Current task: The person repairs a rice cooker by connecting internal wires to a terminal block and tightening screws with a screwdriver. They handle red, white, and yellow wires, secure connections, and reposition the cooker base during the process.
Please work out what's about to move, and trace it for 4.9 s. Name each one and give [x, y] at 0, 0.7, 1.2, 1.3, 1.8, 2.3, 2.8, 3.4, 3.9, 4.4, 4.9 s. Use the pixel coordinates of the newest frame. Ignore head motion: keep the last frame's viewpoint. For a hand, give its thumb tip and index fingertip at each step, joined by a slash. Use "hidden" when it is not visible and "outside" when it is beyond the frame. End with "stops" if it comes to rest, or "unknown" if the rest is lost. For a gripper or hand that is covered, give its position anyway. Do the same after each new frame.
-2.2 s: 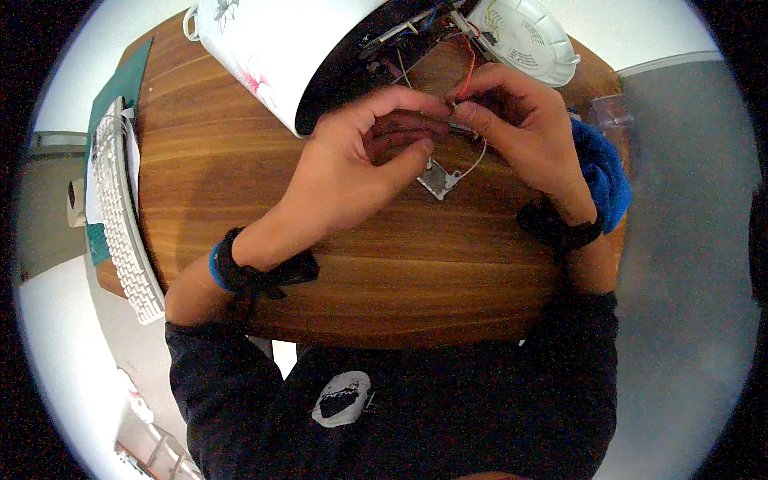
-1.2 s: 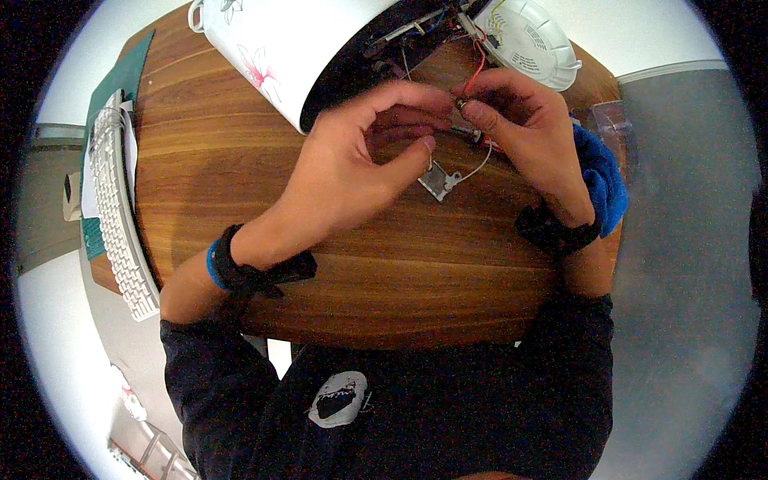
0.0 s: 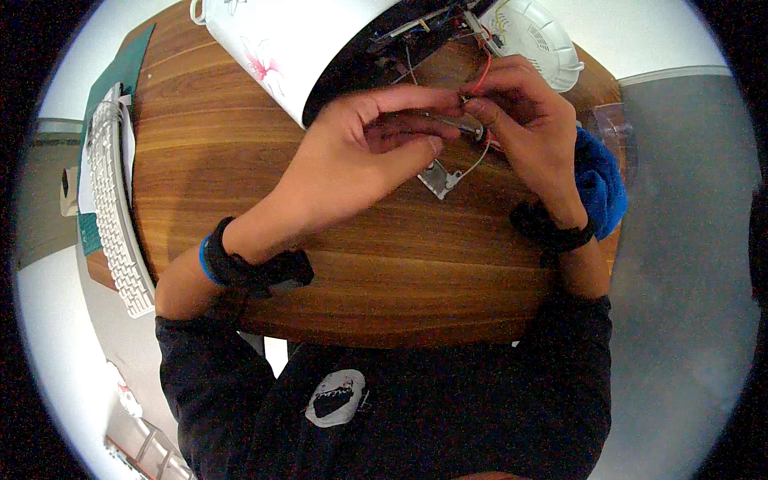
white floral rice cooker: [334, 42] [334, 42] [334, 42] [334, 42] [334, 42] [332, 30] [332, 31] [340, 31] [337, 23] [340, 23] [353, 22]
red wire: [487, 66] [486, 65] [486, 69] [487, 69] [485, 61] [443, 50] [449, 53] [451, 57] [455, 48] [456, 49] [461, 59]
small metal plate with white wires: [438, 180] [438, 180] [438, 180] [438, 180] [438, 180] [438, 180] [435, 180] [433, 184] [422, 177] [421, 179] [422, 189]
left hand: [438, 145]/[456, 102] [432, 150]/[455, 111] [440, 146]/[450, 118] [440, 149]/[450, 121] [423, 157]/[405, 98] [408, 123]/[394, 68] [418, 121]/[400, 74] [418, 124]/[406, 82] [403, 101]/[397, 71] [404, 100]/[397, 71] [413, 113]/[397, 79]
right hand: [466, 104]/[471, 91] [462, 112]/[470, 95] [460, 118]/[476, 101] [461, 119]/[477, 100] [456, 106]/[463, 93] [423, 89]/[419, 77] [414, 79]/[408, 70] [415, 78]/[403, 77] [410, 72]/[400, 63] [410, 69]/[402, 62] [411, 79]/[403, 73]

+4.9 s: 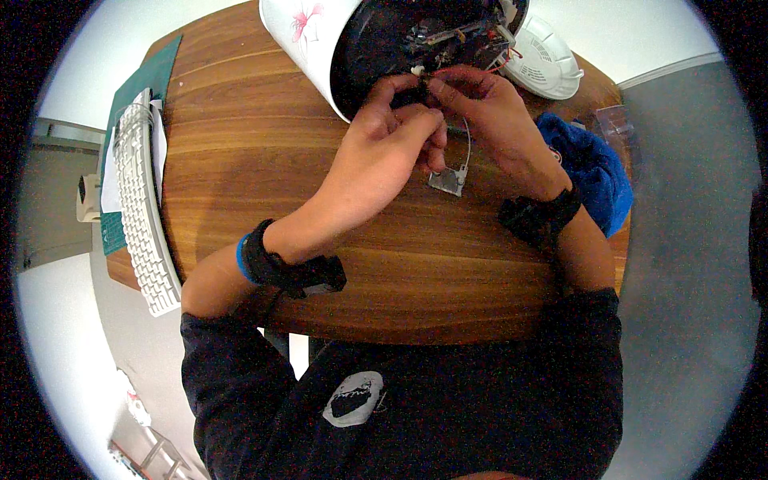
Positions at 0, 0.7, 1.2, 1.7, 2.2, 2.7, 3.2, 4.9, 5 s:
white floral rice cooker: [384, 36] [396, 37] [405, 45] [413, 45] [416, 46] [414, 47] [417, 48] [391, 55] [391, 56]
red wire: [473, 68] [470, 84] [478, 100] [481, 97] [480, 94] [481, 93] [479, 96] [463, 94] [462, 94]
small metal plate with white wires: [448, 181] [451, 188] [457, 206] stops
left hand: [437, 113]/[420, 87] [438, 118]/[421, 89] [448, 128]/[445, 112] [457, 139]/[444, 102] [460, 143]/[446, 97] [459, 144]/[445, 103] [459, 145]/[445, 101] [428, 116]/[428, 112] [428, 116]/[429, 112]
right hand: [432, 87]/[423, 84] [430, 93]/[428, 88] [441, 106]/[445, 102] [448, 108]/[446, 103] [447, 110]/[445, 107] [446, 111]/[439, 107] [444, 110]/[441, 106] [431, 113]/[423, 108] [432, 112]/[424, 108]

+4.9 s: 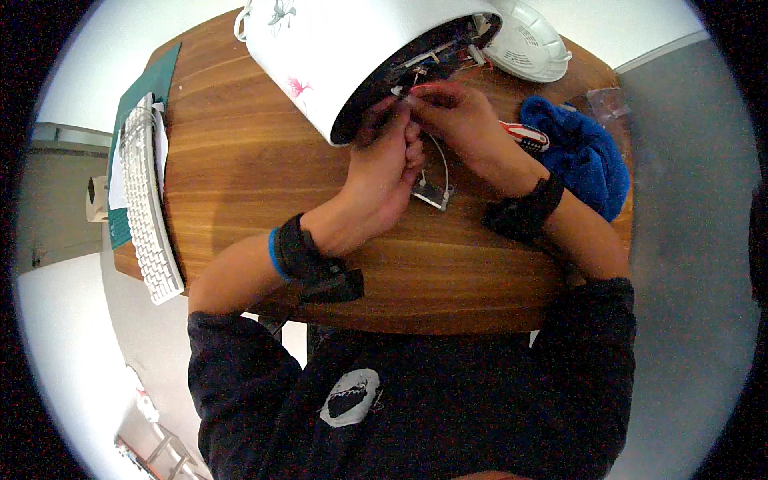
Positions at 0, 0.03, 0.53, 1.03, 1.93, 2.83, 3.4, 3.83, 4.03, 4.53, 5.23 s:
white floral rice cooker: [360, 50] [359, 51] [365, 53] [364, 54] [359, 52] [350, 40] [342, 32] [337, 24] [328, 14] outside outside
stars-and-stripes screwdriver: [520, 134] [520, 134] [520, 134] [520, 134] [520, 134] [520, 134] [520, 134] [520, 134] [506, 136] [470, 128] [492, 120]
red wire: [442, 84] [441, 84] [443, 84] [445, 85] [434, 85] [413, 77] [410, 76] [399, 65] [389, 40] outside outside
small metal plate with white wires: [431, 193] [430, 193] [434, 193] [434, 195] [434, 197] [421, 179] [419, 175] [433, 155] [423, 138] [352, 115] [364, 104]
left hand: [404, 107]/[405, 103] [404, 107]/[406, 103] [406, 104]/[408, 105] [407, 105]/[408, 106] [407, 105]/[405, 104] [368, 98]/[354, 97] [358, 97]/[332, 105] [348, 88]/[319, 90] [335, 64]/[311, 65] [283, 8]/[278, 24] [281, 9]/[285, 21]
right hand: [410, 104]/[404, 100] [411, 104]/[404, 100] [417, 102]/[407, 99] [416, 103]/[412, 97] [428, 125]/[411, 95] [371, 145]/[366, 104] [361, 139]/[355, 96] [452, 145]/[433, 118] [513, 153]/[495, 121] [489, 156]/[462, 113] [529, 135]/[516, 103]

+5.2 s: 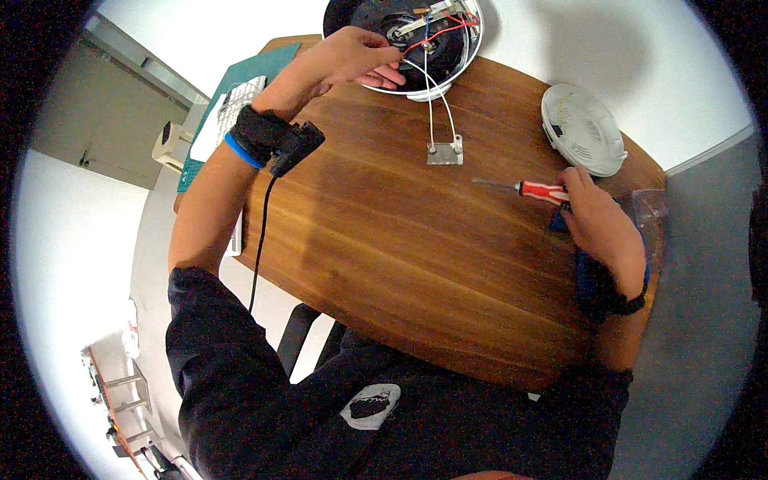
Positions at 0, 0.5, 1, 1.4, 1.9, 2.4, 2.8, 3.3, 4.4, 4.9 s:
white floral rice cooker: [403, 34] [405, 33] [413, 39] [415, 43] [409, 43] [422, 50] [415, 47] [425, 51] stops
stars-and-stripes screwdriver: [542, 192] [555, 130] [504, 77] [479, 117] [464, 143] [454, 153] [495, 121] [497, 103] [507, 93] [514, 97]
red wire: [438, 34] [442, 35] [454, 55] [457, 58] [450, 52] [461, 72] [451, 60] [454, 68] [442, 74] [444, 75]
small metal plate with white wires: [445, 152] [436, 155] [432, 166] [434, 167] [425, 166] [427, 169] [422, 168] [431, 168] stops
left hand: [401, 54]/[400, 64] [405, 57]/[402, 67] [414, 69]/[409, 78] [408, 74]/[397, 81] [405, 74]/[393, 77] [412, 82]/[407, 71] [404, 76]/[403, 64] [416, 80]/[415, 69] stops
right hand: [571, 211]/[566, 181] [564, 145]/[570, 104] [468, 96]/[488, 57] [459, 128]/[458, 95] [452, 150]/[444, 121] [445, 149]/[433, 127] [449, 136]/[463, 99] [455, 106]/[475, 79] [464, 86]/[480, 67] [466, 90]/[483, 70]

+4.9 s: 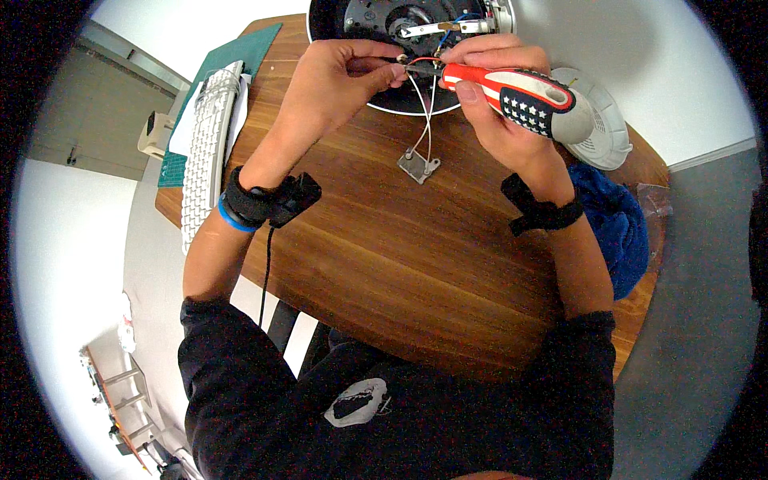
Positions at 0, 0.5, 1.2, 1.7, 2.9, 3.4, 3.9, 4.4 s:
stars-and-stripes screwdriver: [510, 96] [500, 88] [486, 106] [494, 117] [505, 104] [508, 115] [496, 128] [496, 135]
red wire: [430, 59] [425, 60] [426, 61] [429, 62] [434, 70] [434, 77] [443, 80] [445, 80]
small metal plate with white wires: [418, 167] [417, 167] [418, 166] [417, 168] [423, 178] [424, 183] stops
left hand: [399, 70]/[399, 57] [396, 71]/[397, 57] [396, 71]/[400, 59] [396, 72]/[399, 59] [401, 80]/[405, 66] [404, 86]/[405, 71] stops
right hand: [452, 78]/[473, 55] [440, 78]/[468, 42] [443, 94]/[442, 62] [442, 113]/[447, 78] [437, 107]/[450, 75] [435, 107]/[448, 73] [430, 117]/[459, 85] [441, 117]/[457, 93]

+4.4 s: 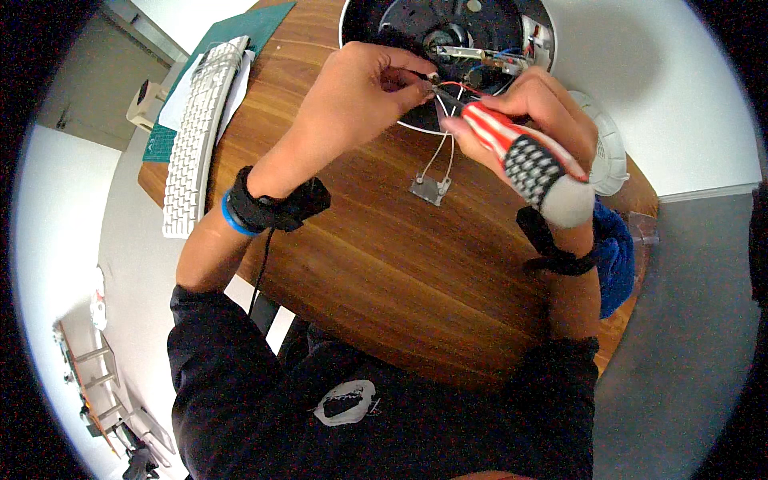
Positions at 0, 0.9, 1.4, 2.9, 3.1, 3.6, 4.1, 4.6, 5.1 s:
white floral rice cooker: [448, 48] [455, 51] [452, 51] [431, 48] [422, 49] [415, 49] [420, 72] [409, 71] [412, 67]
stars-and-stripes screwdriver: [518, 155] [541, 157] [546, 147] [494, 231] [490, 211] [499, 173] [523, 189] stops
red wire: [466, 88] [456, 89] [470, 93] [474, 99] [463, 102] [456, 132] [458, 169] stops
small metal plate with white wires: [430, 190] [433, 195] [434, 194] [427, 195] [426, 201] [423, 224] [425, 255] stops
left hand: [420, 88]/[427, 74] [428, 104]/[432, 82] [425, 101]/[433, 78] [403, 97]/[410, 78] [396, 102]/[400, 84] [387, 138]/[399, 108] [311, 188]/[344, 173] [318, 53]/[327, 59] [295, 63]/[325, 58]
right hand: [464, 127]/[488, 107] [448, 142]/[476, 106] [467, 119]/[504, 109] [497, 220]/[479, 209] [497, 200]/[480, 187] [499, 176]/[490, 148] [525, 88]/[511, 70] [510, 69]/[487, 63] [531, 81]/[516, 48]

